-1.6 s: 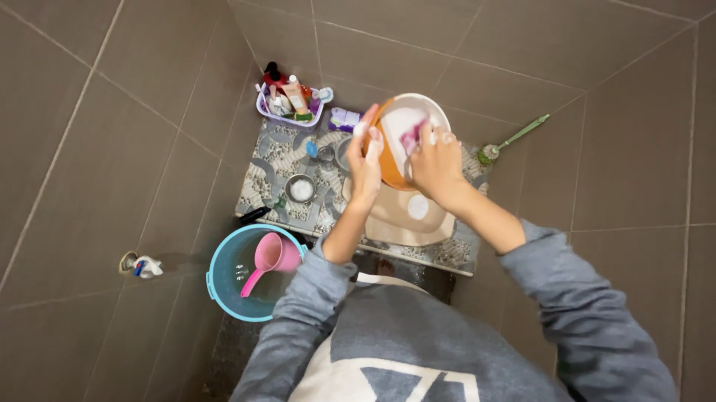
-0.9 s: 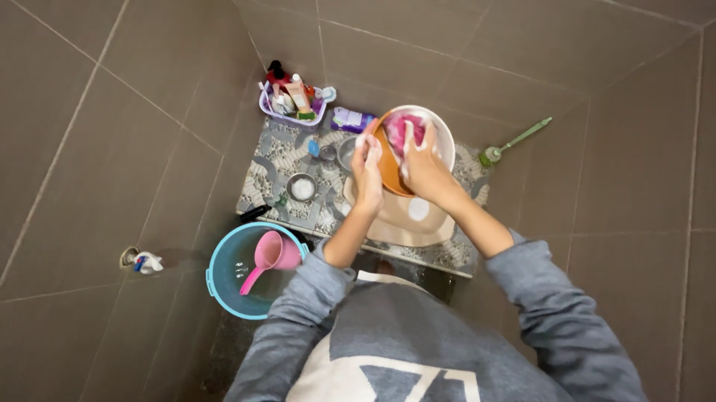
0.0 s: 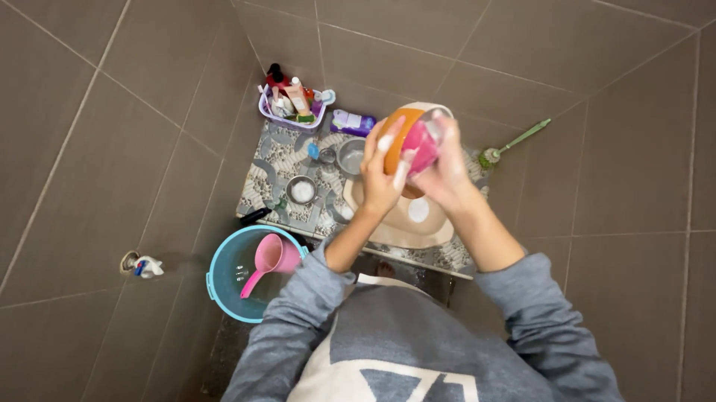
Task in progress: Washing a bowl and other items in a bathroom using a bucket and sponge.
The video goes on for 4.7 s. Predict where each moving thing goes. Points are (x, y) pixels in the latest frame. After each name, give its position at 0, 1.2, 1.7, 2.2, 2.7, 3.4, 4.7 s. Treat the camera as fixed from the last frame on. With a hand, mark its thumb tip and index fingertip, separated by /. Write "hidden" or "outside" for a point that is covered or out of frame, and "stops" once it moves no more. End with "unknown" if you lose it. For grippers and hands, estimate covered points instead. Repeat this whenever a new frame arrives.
orange and white bowl: (409, 138) (421, 161) (415, 189) (400, 151) (415, 209) (388, 195) (327, 216)
dark pink sponge: (421, 145) (438, 110) (410, 142) (434, 174) (411, 163) (416, 168) (362, 159)
left hand: (406, 147)/(397, 120) (397, 153)/(402, 155) (401, 164)/(406, 163) (354, 160)/(376, 147) (390, 188)/(402, 199) (420, 209)/(404, 209) (348, 230)/(346, 221)
right hand: (437, 113)/(405, 122) (458, 106)/(438, 118) (401, 153)/(408, 131) (417, 182)/(439, 156) (395, 169)/(397, 163) (411, 160)/(402, 162) (369, 141)/(355, 148)

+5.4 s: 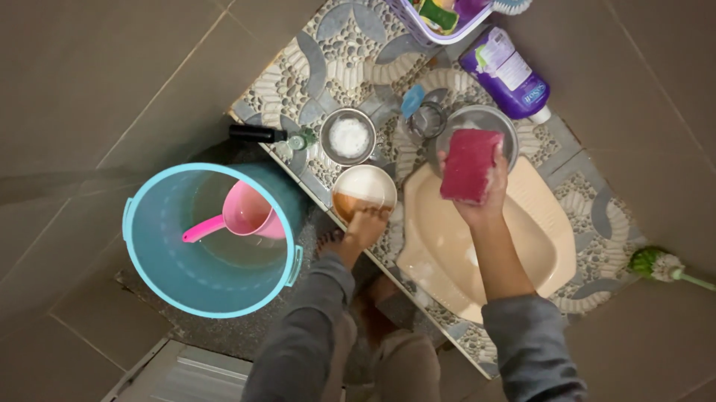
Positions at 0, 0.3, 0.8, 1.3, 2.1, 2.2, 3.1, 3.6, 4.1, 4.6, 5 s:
dark pink sponge: (471, 165) (464, 169) (432, 173) (369, 192) (349, 225) (351, 230) (343, 258) (342, 259) (351, 255) (350, 263) (349, 275)
pink plastic water dipper: (252, 211) (252, 211) (252, 211) (271, 196) (283, 197) (279, 199) (264, 253) (275, 273) (272, 266) (278, 257) (275, 256)
left hand: (384, 220)/(384, 212) (389, 221)/(387, 213) (374, 243)/(365, 232) (220, 237)/(212, 217) (278, 237)/(279, 239) (277, 232)/(284, 236) (253, 346)/(252, 312) (269, 351)/(259, 345) (270, 348)/(254, 345) (271, 352)/(253, 346) (267, 353)/(248, 348)
right hand: (504, 144)/(464, 136) (494, 147)/(458, 140) (462, 147)/(416, 145) (396, 163)/(349, 156) (369, 197)/(331, 196) (366, 204)/(335, 200) (344, 248)/(336, 243) (342, 236)/(335, 230) (348, 235)/(341, 238) (348, 234)/(338, 231) (357, 245)/(340, 252)

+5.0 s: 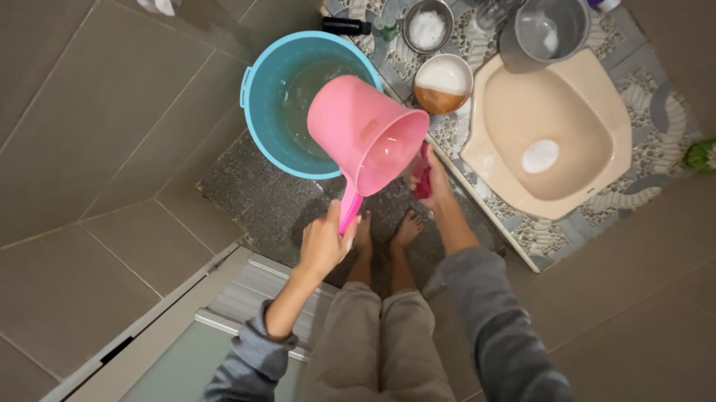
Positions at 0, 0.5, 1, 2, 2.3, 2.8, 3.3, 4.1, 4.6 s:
dark pink sponge: (422, 174) (425, 181) (416, 176) (416, 189) (424, 189) (417, 172) (419, 187) (519, 228) (557, 208)
pink plastic water dipper: (365, 134) (369, 130) (375, 126) (286, 107) (301, 128) (335, 121) (356, 142) (494, 156) (518, 145)
left hand: (357, 218)/(339, 215) (354, 218)/(340, 213) (351, 217)/(340, 213) (295, 158)/(283, 154) (305, 170)/(301, 162) (342, 192)/(339, 181) (352, 236)/(349, 215) (425, 193)/(448, 201) (461, 165)/(469, 175)
right hand: (433, 143)/(414, 153) (420, 167)/(432, 148) (428, 142)/(410, 153) (423, 163)/(414, 173) (429, 165)/(422, 172) (437, 146)/(416, 146) (433, 149)/(413, 148) (511, 204)/(543, 179) (539, 202)/(560, 194)

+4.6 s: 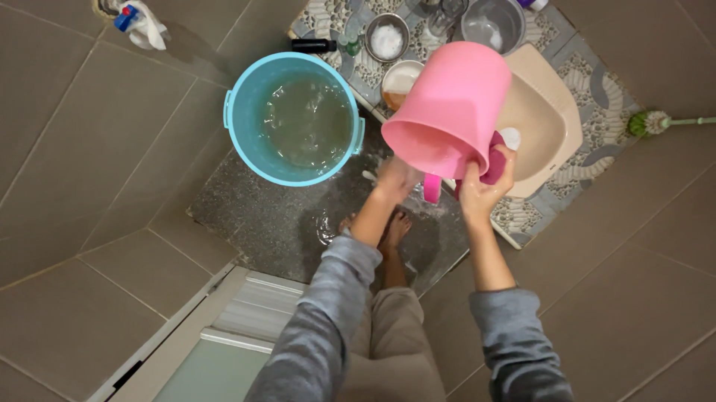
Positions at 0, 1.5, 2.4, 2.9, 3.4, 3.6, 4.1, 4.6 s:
dark pink sponge: (490, 161) (404, 169) (404, 169) (404, 170) (406, 172) (405, 165) (399, 161) (383, 171)
pink plastic water dipper: (450, 112) (366, 102) (401, 122) (312, 108) (276, 124) (279, 133) (303, 134) (301, 172)
left hand: (415, 142)/(423, 151) (359, 182)/(351, 157) (360, 194)/(355, 153) (312, 184)/(299, 158) (283, 163)/(274, 153) (293, 168)/(281, 159) (310, 168)/(308, 167) (292, 242)/(291, 218)
right hand: (475, 159)/(490, 148) (420, 137)/(397, 135) (425, 146)/(407, 138) (414, 143)/(408, 156) (398, 170)/(404, 151) (396, 163)/(399, 145) (395, 153)/(389, 145) (410, 139)/(367, 149)

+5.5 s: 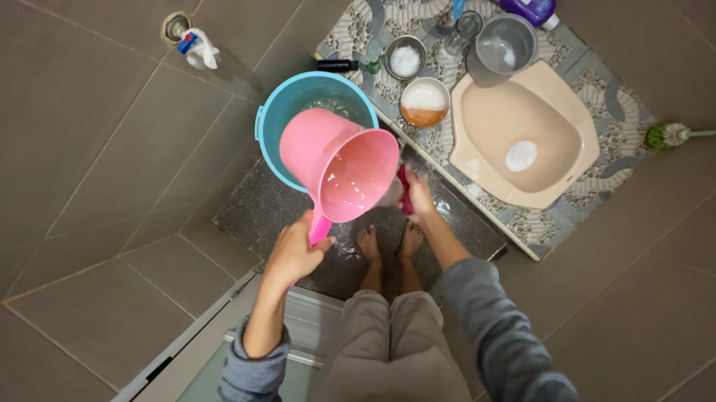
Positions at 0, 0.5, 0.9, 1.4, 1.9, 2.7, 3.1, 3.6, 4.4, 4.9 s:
dark pink sponge: (405, 190) (407, 197) (409, 192) (408, 199) (407, 192) (409, 191) (410, 189) (418, 190) (434, 181) (419, 152)
pink plastic water dipper: (339, 163) (338, 155) (339, 153) (342, 148) (346, 144) (352, 139) (367, 134) (319, 135) (262, 205) (203, 228)
left hand: (330, 239)/(323, 213) (331, 236)/(322, 213) (332, 236)/(322, 214) (334, 233)/(325, 212) (336, 231)/(329, 206) (338, 229)/(328, 212) (338, 232)/(333, 210) (323, 227)/(311, 206) (289, 270)/(276, 258) (255, 278)/(245, 277)
right hand: (408, 164)/(397, 175) (398, 182)/(395, 167) (414, 165)/(403, 177) (403, 178)/(397, 166) (412, 162)/(392, 172) (420, 165)/(403, 169) (424, 154)/(397, 154) (429, 167)/(403, 162) (436, 147)/(438, 160) (409, 132)/(407, 119)

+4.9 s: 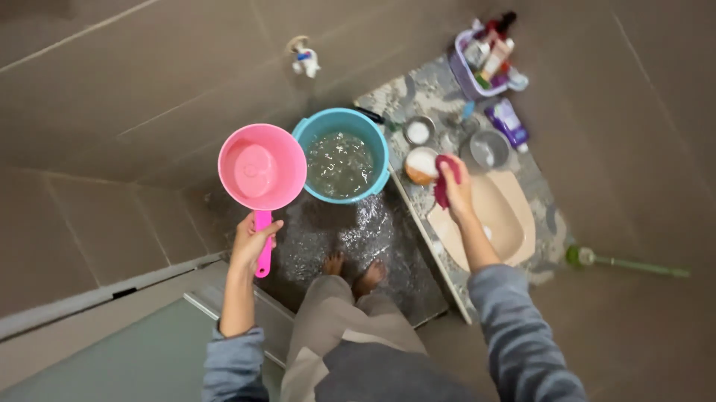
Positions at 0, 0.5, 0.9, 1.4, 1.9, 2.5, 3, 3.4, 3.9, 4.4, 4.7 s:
dark pink sponge: (445, 180) (341, 88) outside outside outside hidden hidden hidden hidden hidden hidden
pink plastic water dipper: (262, 166) (217, 202) (204, 205) (190, 201) (205, 197) (251, 191) (358, 214) (355, 210) (344, 194) (343, 188) (364, 184)
left hand: (281, 223)/(272, 219) (242, 257)/(235, 247) (226, 261)/(222, 249) (214, 263)/(208, 249) (226, 254)/(221, 243) (259, 252)/(256, 238) (343, 270)/(340, 262) (349, 245)/(345, 245) (345, 219)/(338, 213) (349, 211)/(346, 207) (358, 204)/(353, 202)
right hand: (444, 163)/(444, 154) (343, 107)/(349, 72) (86, 45)/(23, 7) (39, 16)/outside (67, 14)/outside (400, 156)/(398, 143) (456, 395)/(452, 399) (455, 375)/(451, 370) (463, 283)/(459, 280) (442, 239)/(439, 235) (433, 223)/(430, 219)

